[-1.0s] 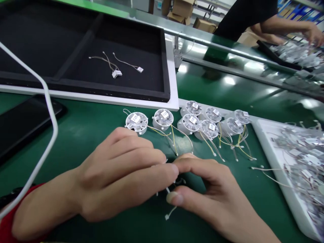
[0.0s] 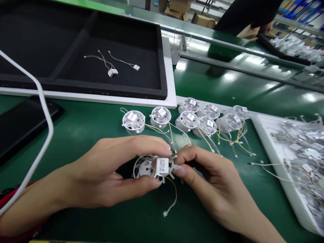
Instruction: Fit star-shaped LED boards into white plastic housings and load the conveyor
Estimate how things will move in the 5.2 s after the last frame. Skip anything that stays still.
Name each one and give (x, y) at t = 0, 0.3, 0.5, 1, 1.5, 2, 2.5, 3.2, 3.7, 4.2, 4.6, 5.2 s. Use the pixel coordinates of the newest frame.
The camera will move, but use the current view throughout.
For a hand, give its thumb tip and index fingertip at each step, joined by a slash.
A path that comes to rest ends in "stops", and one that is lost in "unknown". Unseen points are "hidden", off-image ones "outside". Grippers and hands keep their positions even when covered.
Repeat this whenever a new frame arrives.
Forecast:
star-shaped LED board with wire: (163, 167) (162, 162) (162, 163) (160, 168) (156, 167) (146, 164) (147, 169) (148, 170) (148, 171) (147, 171) (149, 168) (150, 162)
left hand: (158, 178)/(169, 159) (154, 173)/(163, 169) (153, 173)/(165, 164) (163, 188)/(173, 165) (158, 187)/(167, 167) (147, 171)/(163, 152) (147, 181)/(153, 164) (149, 185)/(161, 160) (148, 189)/(157, 170) (145, 189)/(159, 170) (155, 189)/(158, 173) (152, 192)/(161, 160)
right hand: (171, 164)/(175, 176) (173, 164)/(169, 176) (165, 169)/(162, 172) (168, 171)/(163, 176) (175, 160)/(171, 175) (167, 171)/(159, 174) (170, 176)/(163, 184) (168, 176)/(164, 186) (168, 176)/(173, 195) (166, 176)/(171, 193) (170, 174)/(166, 184) (171, 182)/(161, 156)

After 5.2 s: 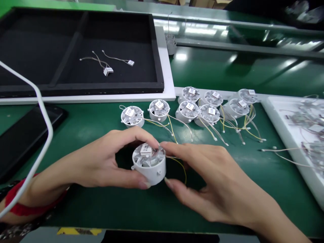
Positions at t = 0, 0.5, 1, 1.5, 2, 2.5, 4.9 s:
white round plastic housing: (149, 165) (153, 159) (154, 156) (154, 156) (158, 145) (169, 129) hidden
star-shaped LED board with wire: (148, 154) (152, 155) (153, 155) (153, 155) (158, 143) (170, 128) hidden
white housing with LED board: (132, 117) (132, 117) (132, 117) (132, 117) (139, 118) (153, 108) hidden
white housing with LED board: (159, 110) (159, 110) (159, 110) (159, 110) (158, 109) (163, 100) hidden
white housing with LED board: (188, 111) (188, 111) (188, 111) (188, 111) (180, 112) (182, 107) hidden
white housing with LED board: (189, 95) (189, 95) (189, 95) (189, 95) (183, 94) (185, 88) hidden
white housing with LED board: (209, 115) (209, 115) (209, 115) (209, 115) (199, 120) (197, 121) hidden
white housing with LED board: (213, 99) (213, 99) (213, 99) (213, 99) (202, 100) (200, 100) hidden
white housing with LED board: (237, 108) (237, 108) (237, 108) (228, 112) (216, 124) hidden hidden
white housing with LED board: (247, 97) (247, 97) (247, 97) (233, 102) (218, 107) hidden hidden
left hand: (152, 182)/(158, 151) (154, 172)/(163, 148) (137, 155)/(146, 129) (140, 157)/(147, 113) (145, 147)/(156, 110) (156, 133)/(170, 104) unknown
right hand: (170, 172)/(159, 148) (164, 163)/(162, 154) (199, 137)/(200, 124) (216, 121)/(220, 93) (197, 138)/(206, 89) (184, 139)/(192, 94) (156, 33)/(160, 31)

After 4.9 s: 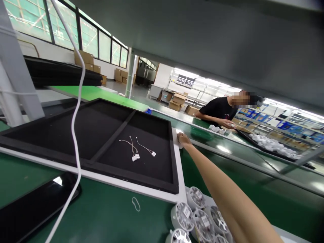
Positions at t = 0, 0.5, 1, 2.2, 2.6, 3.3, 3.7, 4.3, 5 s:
white round plastic housing: hidden (199, 155) outside outside hidden hidden hidden hidden hidden
white round plastic housing: (180, 137) (190, 137) (132, 228) (103, 240) stops
right hand: (174, 134)/(177, 132) (194, 133)/(192, 131) outside/(131, 242) outside outside outside unknown

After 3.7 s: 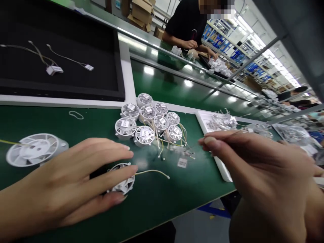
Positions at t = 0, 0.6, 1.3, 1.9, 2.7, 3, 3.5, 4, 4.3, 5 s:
star-shaped LED board with wire: (181, 161) (118, 198) (112, 171) (119, 160) (119, 161) (118, 158) (120, 159) (120, 167) (119, 167) (123, 182)
right hand: (205, 140)/(206, 145) (136, 140)/(147, 159) (159, 134)/(160, 119) (139, 155)/(127, 165) (128, 166)/(129, 182) (120, 169)/(131, 181) (122, 170)/(125, 180) (122, 169)/(130, 178) (123, 171)/(132, 178) (123, 178)/(138, 182)

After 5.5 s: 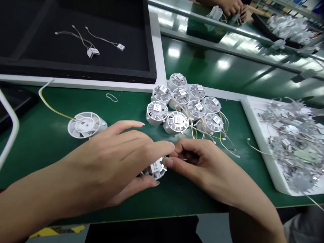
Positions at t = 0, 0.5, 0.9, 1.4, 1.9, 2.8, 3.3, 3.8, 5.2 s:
white round plastic housing: (154, 167) (155, 167) (156, 166) (156, 165) (156, 163) (156, 163) (154, 132) (133, 118) (133, 94)
star-shaped LED board with wire: (156, 166) (157, 168) (157, 167) (157, 164) (157, 162) (156, 155) (154, 130) (133, 115) (133, 91)
white round plastic housing: (87, 126) (87, 126) (87, 126) (87, 126) (87, 126) (87, 126) (87, 126) (86, 126) (137, 159)
left hand: (157, 169)/(170, 149) (150, 170)/(169, 155) (148, 170)/(169, 155) (159, 166)/(162, 158) (158, 165)/(155, 163) (149, 164)/(154, 150) (128, 131)/(138, 126) (90, 127)/(96, 113) (127, 151)/(138, 145)
right hand: (162, 159)/(175, 171) (162, 162)/(176, 173) (161, 159)/(176, 171) (167, 158)/(166, 163) (169, 156)/(170, 168) (166, 176)/(162, 155) (164, 159)/(158, 144) (139, 151)/(134, 129) (126, 175)/(140, 149)

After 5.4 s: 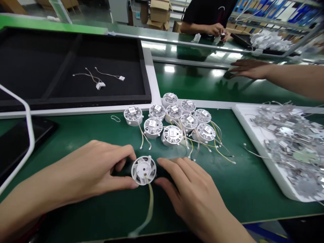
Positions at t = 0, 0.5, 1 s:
white round plastic housing: (144, 170) (146, 177) (146, 179)
left hand: (137, 181)/(133, 169) (156, 187)/(154, 171) (162, 189)/(151, 171)
right hand: (162, 172)/(158, 164) (166, 182)/(154, 187) (171, 174)/(177, 196)

